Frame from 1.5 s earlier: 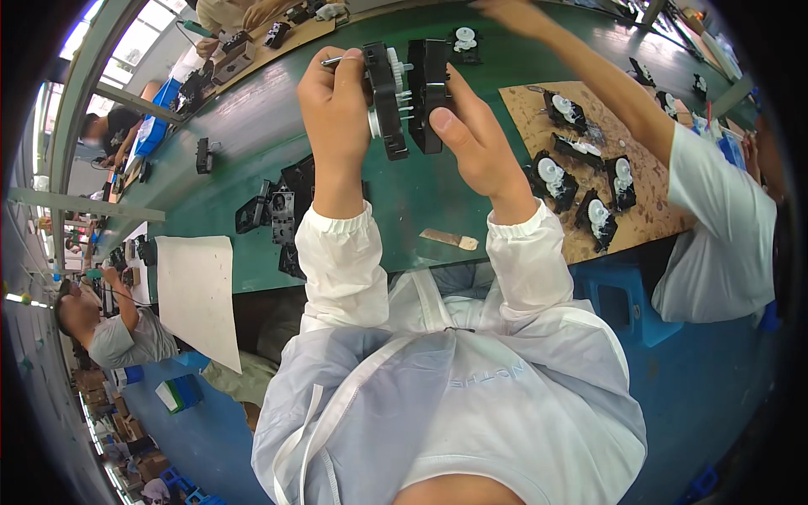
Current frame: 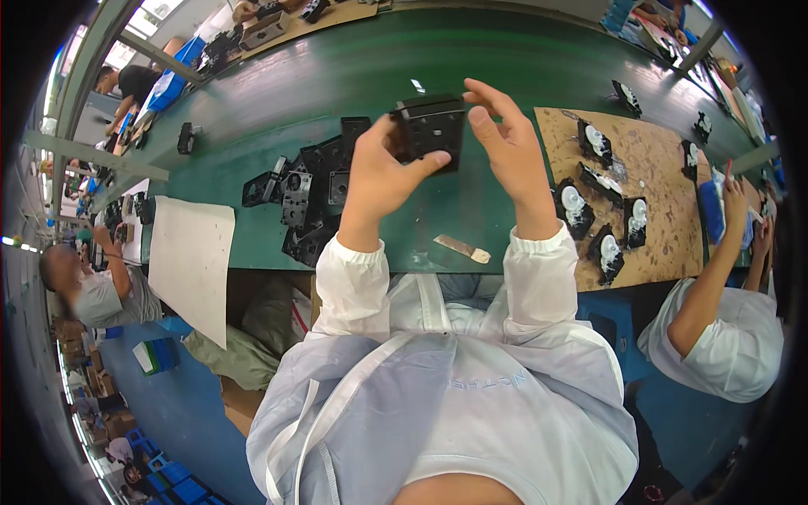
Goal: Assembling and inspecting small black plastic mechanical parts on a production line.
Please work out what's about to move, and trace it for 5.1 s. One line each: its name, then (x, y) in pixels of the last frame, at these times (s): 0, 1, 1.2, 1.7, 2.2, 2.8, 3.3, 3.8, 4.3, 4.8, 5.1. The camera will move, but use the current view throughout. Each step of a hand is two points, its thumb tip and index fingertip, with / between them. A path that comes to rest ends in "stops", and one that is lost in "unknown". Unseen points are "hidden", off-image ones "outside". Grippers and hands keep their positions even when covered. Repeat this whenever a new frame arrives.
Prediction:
black mechanism with white gears: (423, 111) (183, 135) stops
black plastic cover: (432, 134) (177, 135) stops
black mechanism with white gears: (626, 97) (626, 97) (626, 97) (622, 69) (729, 203) (633, 154) (586, 146) (566, 137) (563, 125) (492, 54) (436, 55)
black plastic cover: hidden (453, 102) (560, 147) (619, 204) (574, 145) (560, 137) (558, 144) (545, 137) (533, 142) (480, 61) (424, 54)
left hand: (438, 153)/(422, 120) (396, 45)/(386, 41) (520, 74)/(518, 67) (549, 51)/(546, 45) (510, 54)/(515, 64) (510, 72)/(514, 85) (516, 86)/(517, 97) (518, 92)/(525, 92) (522, 171)/(513, 121) (478, 73)/(465, 51) (434, 38)/(420, 28)
right hand: (473, 109)/(468, 87) (467, 101)/(466, 69) (578, 146)/(576, 114) (641, 193)/(616, 144) (604, 147)/(609, 95) (581, 137)/(592, 77) (578, 133)/(576, 79) (559, 128)/(568, 79) (559, 143)/(558, 107) (524, 128)/(559, 91) (449, 218)/(450, 169)

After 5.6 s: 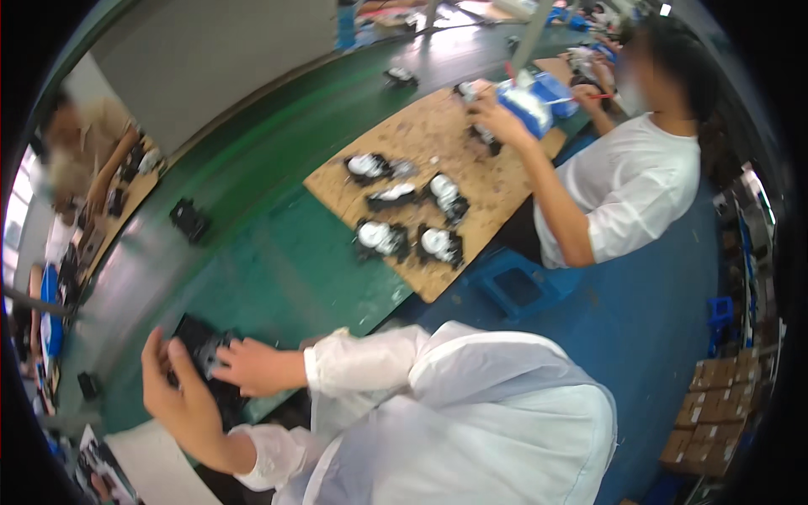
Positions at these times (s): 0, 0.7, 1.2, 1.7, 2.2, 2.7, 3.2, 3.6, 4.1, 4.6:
black mechanism with white gears: (400, 77) (400, 77) (400, 77) (400, 77) (319, 125) (293, 136) (282, 241) (277, 252) (285, 251) (287, 249)
black plastic cover: hidden (213, 309) (199, 288) (310, 205) (422, 188) (403, 177) (318, 244) (296, 261) (297, 253) (274, 268)
left hand: (174, 351)/(159, 332) (206, 331)/(195, 321) (226, 287)/(219, 275) (261, 249)/(255, 226) (304, 133)/(299, 134) (253, 135)/(263, 132) (235, 201)/(251, 193) (239, 203)/(254, 199) (254, 198)/(269, 200) (266, 197)/(277, 202)
right hand: (253, 388)/(219, 368) (249, 321)/(232, 311) (256, 258)/(242, 247) (349, 210)/(314, 194) (461, 178)/(409, 165) (422, 172)/(384, 164) (336, 191)/(318, 168) (328, 202)/(308, 180) (333, 201)/(310, 178) (324, 205)/(306, 186)

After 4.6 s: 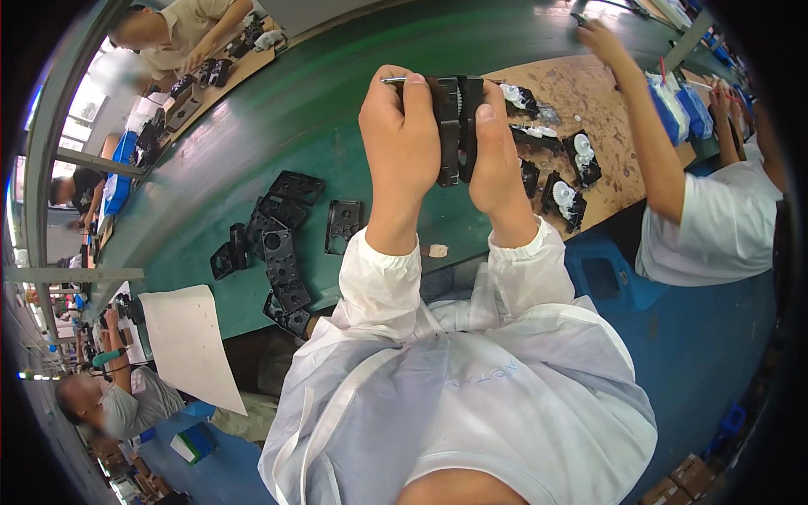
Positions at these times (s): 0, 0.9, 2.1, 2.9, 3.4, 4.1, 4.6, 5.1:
black mechanism with white gears: (446, 130) (326, 76) (291, 112) (291, 112) (291, 112) hidden hidden hidden
black plastic cover: (470, 128) (325, 90) (284, 113) (284, 113) (284, 113) hidden hidden hidden
black mechanism with white gears: hidden (512, 43) (469, 49) (453, 111) (489, 143) (470, 147) (423, 162) (369, 184)
black plastic cover: (343, 226) (344, 227) (565, 134) (520, 133) (521, 147) (494, 146) (448, 157) (394, 176)
left hand: (419, 78)/(427, 88) (331, 79)/(318, 80) (443, 61)/(435, 62) (382, 58)/(398, 64) (437, 80)/(449, 87) (428, 95)/(442, 109) (402, 113)/(419, 123) (383, 140)/(393, 137)
right hand: (482, 106)/(461, 83) (349, 241)/(342, 201) (537, 163)/(564, 114) (502, 145)/(491, 102) (513, 137)/(490, 97) (499, 138)/(471, 110) (464, 146)/(446, 127) (430, 148)/(422, 124)

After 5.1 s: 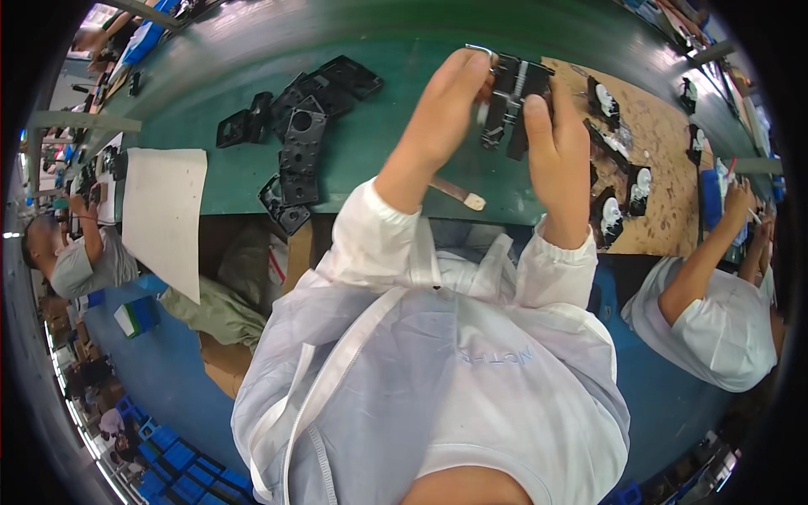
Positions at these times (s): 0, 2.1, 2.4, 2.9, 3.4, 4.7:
black mechanism with white gears: (501, 101) outside stops
black plastic cover: (528, 110) outside stops
black mechanism with white gears: (687, 95) (687, 95) (687, 95) (687, 95) (580, 46) (593, 108)
black plastic cover: (298, 177) (314, 160) (552, 111) (651, 184) (634, 136) (607, 119)
left hand: (491, 71)/(496, 73) (302, 151)/(286, 160) (530, 23)/(517, 64) (541, 19)/(533, 15) outside (566, 36)/(558, 50)
right hand: (538, 104)/(534, 78) (355, 158)/(337, 104) (516, 125)/(553, 94) (660, 200)/(644, 154) (645, 136)/(632, 97) (620, 107)/(595, 64)

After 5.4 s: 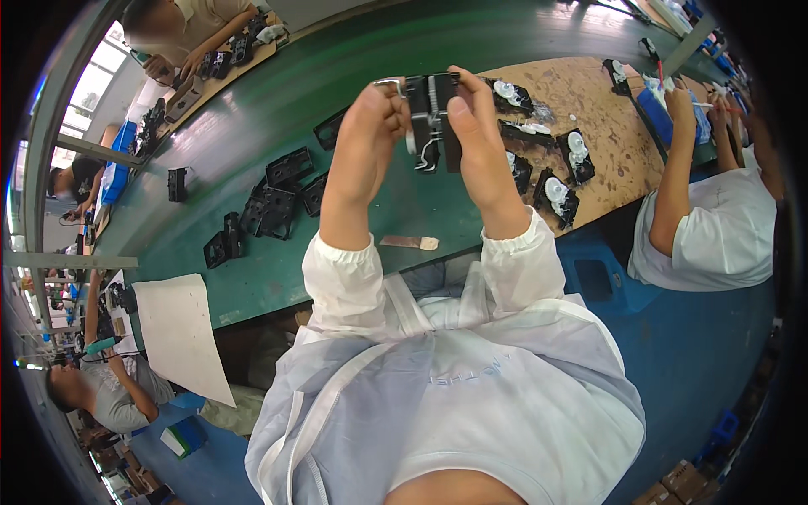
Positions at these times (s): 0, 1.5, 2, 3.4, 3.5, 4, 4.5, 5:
black mechanism with white gears: (422, 121) (312, 76) stops
black plastic cover: (448, 121) (300, 77) stops
black mechanism with white gears: (510, 96) (510, 96) (511, 93) (334, 143) (342, 147) (365, 145) (366, 146) (370, 158)
black plastic cover: (331, 130) (360, 139) (453, 161) (405, 140) (408, 136) (399, 133) (394, 137) (388, 154)
left hand: (406, 105)/(406, 96) (395, 61)/(392, 53) (478, 93)/(474, 89) (323, 106)/(329, 108) (329, 106)/(337, 108) (342, 102)/(350, 110) (338, 108)/(344, 115) (339, 121)/(344, 130)
right hand: (459, 102)/(446, 74) (389, 146)/(387, 139) (455, 189)/(461, 175) (414, 128)/(424, 68) (416, 117)/(423, 61) (414, 111)/(403, 54) (404, 109)/(388, 62) (388, 120)/(367, 78)

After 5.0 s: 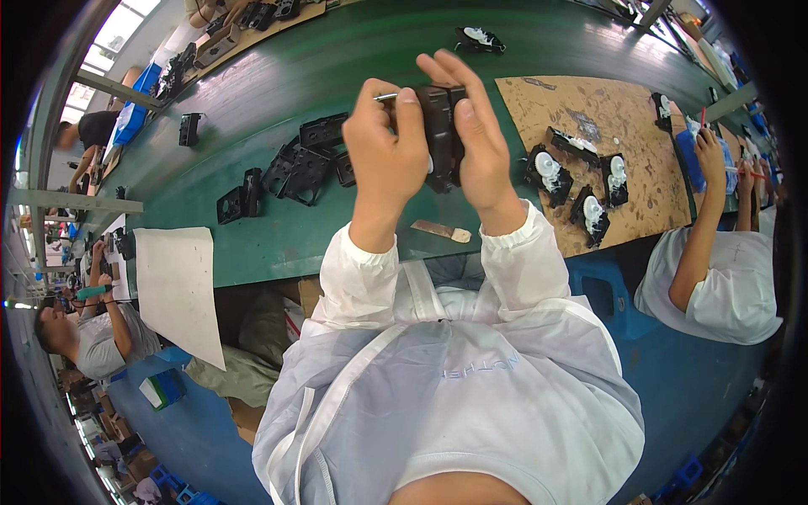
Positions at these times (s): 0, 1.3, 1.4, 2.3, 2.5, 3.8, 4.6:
black mechanism with white gears: (432, 136) (496, 43) stops
black plastic cover: (451, 136) (501, 38) stops
black mechanism with white gears: (480, 39) (373, 12) (359, 18) (305, 112) (320, 119) (353, 116) (371, 133)
black plastic cover: hidden (364, 160) (365, 161) (379, 109) (379, 88) (388, 102) (396, 122)
left hand: (408, 91)/(409, 102) (345, 15)/(342, 11) (323, 11)/(323, 8) (273, 88)/(280, 87) (273, 89)/(285, 90) (310, 84)/(324, 84) (332, 92)/(341, 93)
right hand: (464, 103)/(446, 55) (397, 167)/(368, 131) (396, 172)/(369, 139) (385, 126)/(383, 106) (395, 101)/(378, 52) (396, 121)/(393, 60) (401, 134)/(391, 80)

